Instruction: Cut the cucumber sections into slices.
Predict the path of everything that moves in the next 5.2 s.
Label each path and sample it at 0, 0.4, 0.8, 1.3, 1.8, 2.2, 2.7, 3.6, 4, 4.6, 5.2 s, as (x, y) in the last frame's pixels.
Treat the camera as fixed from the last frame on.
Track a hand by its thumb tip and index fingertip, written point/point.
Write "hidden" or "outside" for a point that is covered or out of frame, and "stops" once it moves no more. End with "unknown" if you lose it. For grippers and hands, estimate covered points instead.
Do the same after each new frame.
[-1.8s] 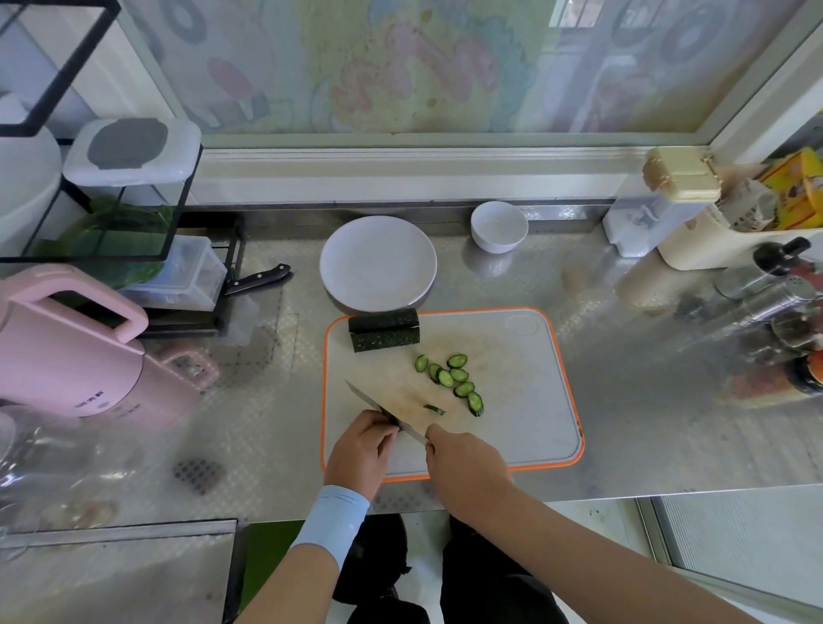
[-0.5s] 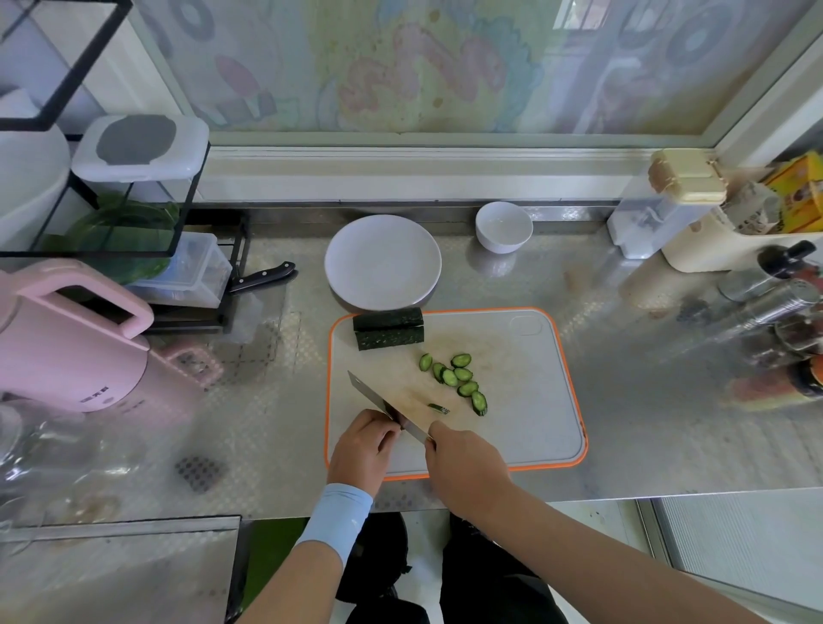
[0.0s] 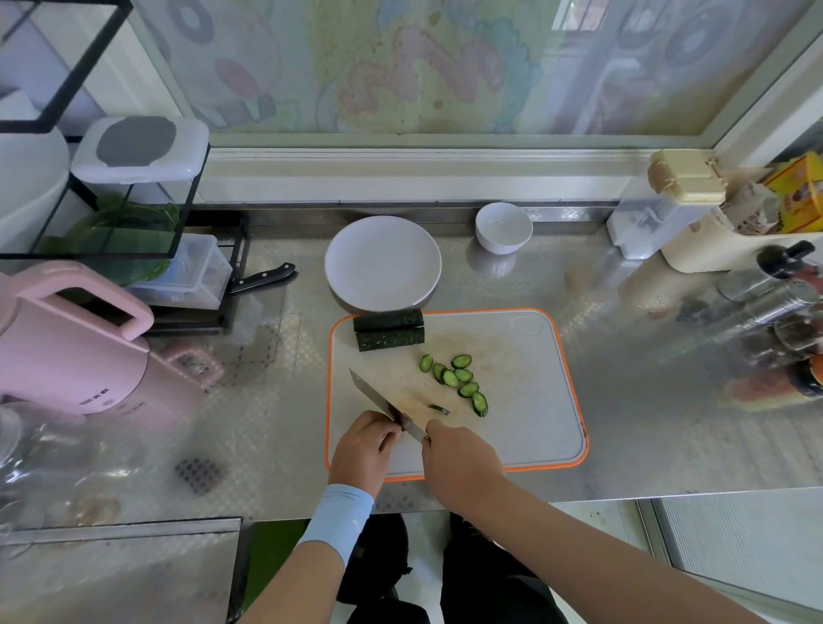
kitchen knife with black handle: (399, 416) (393, 414) (392, 405) (421, 383) (442, 408) (441, 411) (493, 371) (464, 362) (434, 377) (429, 368) (412, 374)
dark green cucumber section: (391, 338) (391, 338) (391, 338) (391, 338) (391, 338) (391, 338) (403, 334) (401, 389) (406, 397) (402, 403) (407, 397)
pile of cucumber slices: (458, 378) (458, 378) (458, 378) (440, 382) (443, 381) (454, 377) (483, 349) stops
left hand: (393, 429)/(397, 435) (394, 431)/(398, 435) (393, 433)/(397, 428) (341, 368)/(346, 359) (384, 355)/(395, 351) (395, 385)/(403, 369) (394, 347)/(400, 318) (384, 391)/(392, 372) (389, 403)/(402, 383) (405, 414)/(399, 396) (406, 406)/(411, 386)
right hand: (433, 440)/(438, 448) (425, 438)/(430, 445) (421, 427)/(432, 439) (456, 398)/(457, 400) (461, 413)/(468, 415) (470, 419)/(479, 432) (529, 381)/(533, 391) (497, 371)/(503, 382) (470, 392)/(466, 401) (455, 383)/(445, 382) (442, 387)/(426, 381)

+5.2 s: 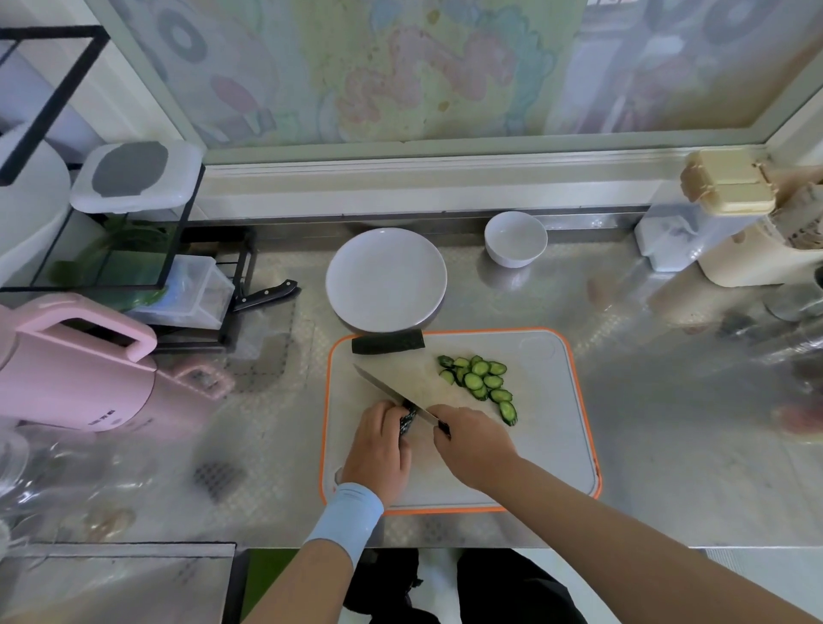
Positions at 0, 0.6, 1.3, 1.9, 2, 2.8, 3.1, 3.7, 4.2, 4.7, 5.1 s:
left hand: (400, 438)/(407, 415) (402, 431)/(405, 413) (403, 421)/(402, 413) (404, 423)/(406, 414) (405, 425)/(406, 414) (402, 422)/(400, 415) (403, 425)/(403, 415) stops
right hand: (438, 420)/(423, 410) (437, 429)/(421, 405) (450, 441)/(430, 411) (454, 434)/(442, 424) (447, 431)/(439, 427) (459, 447)/(445, 432) (458, 438)/(445, 428) (439, 426)/(438, 430) (458, 445)/(453, 444) (459, 443)/(450, 437) (446, 435)/(445, 437)

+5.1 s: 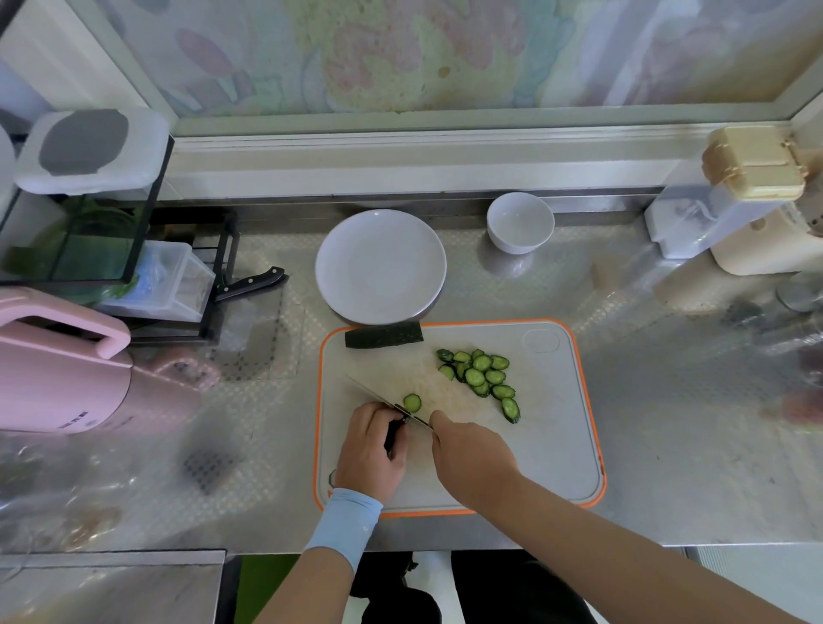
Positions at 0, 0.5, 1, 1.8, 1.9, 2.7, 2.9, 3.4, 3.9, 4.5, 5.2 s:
kitchen knife with black handle: (404, 412) (411, 420) (412, 418) (410, 425) (414, 427) (400, 415) (400, 414) (402, 410) (403, 428) (406, 429) (398, 421)
left hand: (402, 429)/(400, 420) (399, 425)/(395, 420) (401, 423)/(395, 421) (396, 425)/(393, 424) (397, 425)/(393, 425) (396, 426)/(395, 426) (391, 430)/(393, 423) (394, 440)/(397, 430) (388, 438)/(393, 427) stops
right hand: (447, 436)/(447, 439) (456, 446)/(460, 455) (455, 445)/(459, 451) (451, 448)/(456, 457) (455, 451)/(459, 457) (443, 440)/(447, 445) (444, 437)/(447, 443) (445, 433)/(449, 442) (449, 457)/(452, 460) (452, 458)/(456, 465) (442, 453)/(448, 463)

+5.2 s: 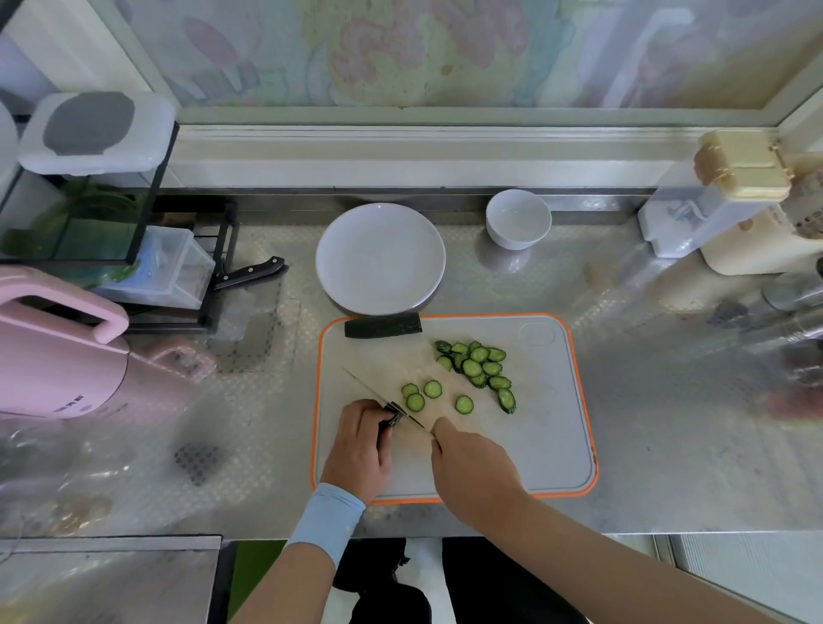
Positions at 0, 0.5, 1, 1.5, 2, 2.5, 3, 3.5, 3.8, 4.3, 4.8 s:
right hand: (440, 440)/(446, 450) (448, 447)/(453, 457) (442, 442)/(441, 446) (437, 433)/(444, 445) (441, 442)/(450, 452) (436, 440)/(439, 446) (426, 429)/(434, 440) (435, 442)/(442, 451) (438, 444)/(440, 446) (427, 438)/(429, 443) (432, 438)/(439, 448)

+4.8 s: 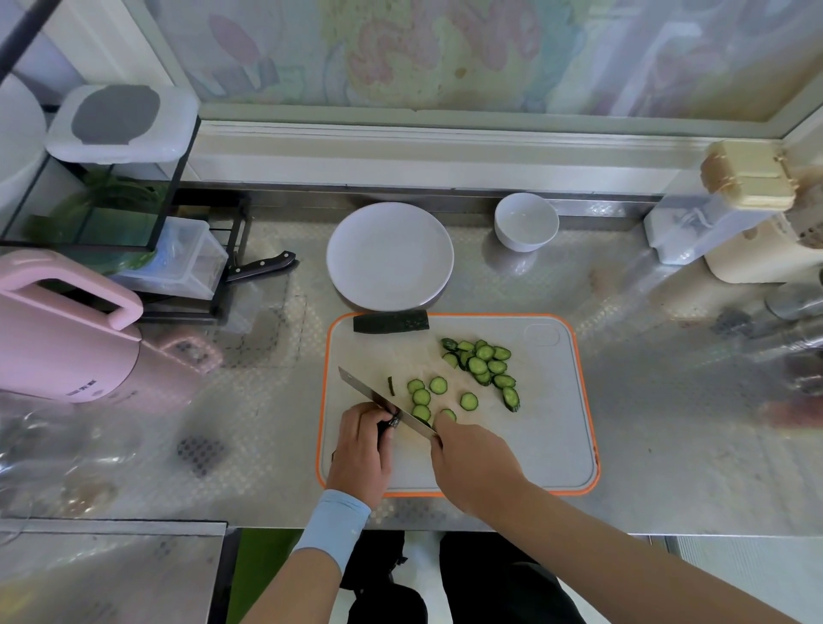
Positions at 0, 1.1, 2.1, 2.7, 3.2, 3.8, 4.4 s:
left hand: (387, 428)/(387, 416) (384, 432)/(385, 418) (385, 431)/(384, 419) (380, 438)/(382, 425) stops
right hand: (438, 431)/(445, 441) (428, 427)/(434, 437) (434, 439)/(436, 444) (427, 434)/(432, 442) (433, 442)/(439, 450) (427, 444)/(425, 442) (419, 431)/(425, 439)

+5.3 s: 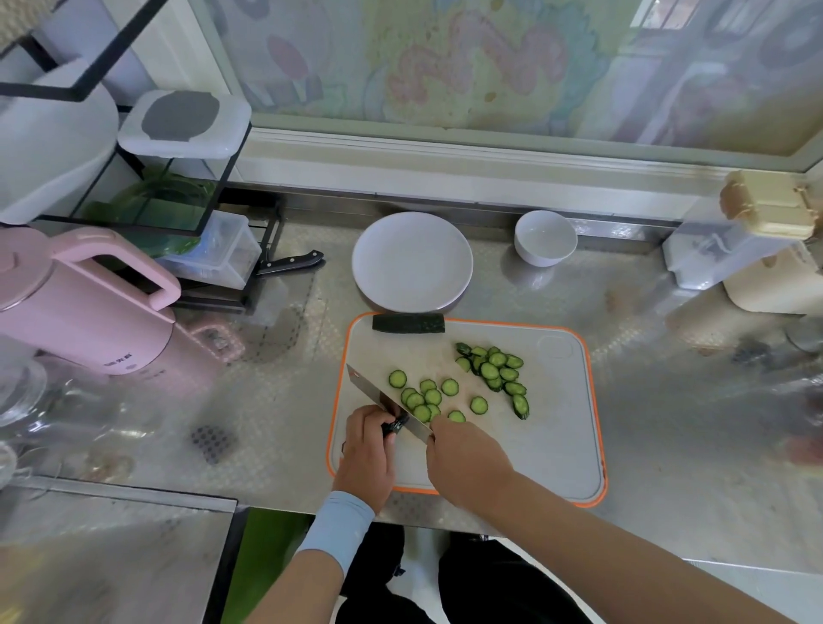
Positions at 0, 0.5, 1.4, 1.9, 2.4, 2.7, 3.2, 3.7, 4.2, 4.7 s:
kitchen knife with black handle: (396, 409) (390, 407) (447, 389) (481, 402) (492, 393) (479, 393) (434, 391) (413, 403) stops
dark green cucumber section: (391, 427) (391, 429) (351, 395) (453, 368) (440, 360) (411, 352) (391, 412) stops
pile of cucumber slices: (495, 369) (495, 369) (478, 372) (497, 364) (494, 362) (481, 371) stops
left hand: (389, 435)/(392, 419) (387, 439)/(392, 421) (346, 404)/(337, 371) (475, 379)/(466, 355) (463, 377)/(453, 353) (423, 355)/(421, 334) (396, 417)/(394, 395) (393, 432)/(396, 411) (395, 421)/(395, 411) (396, 418)/(396, 404)
right hand: (439, 441)/(439, 442) (429, 434)/(430, 438) (479, 407)/(490, 407) (499, 408)/(506, 398) (516, 400)/(520, 395) (507, 394)/(511, 394) (453, 406)/(464, 427) (444, 423)/(431, 412) (435, 424)/(421, 402) (442, 429)/(429, 410)

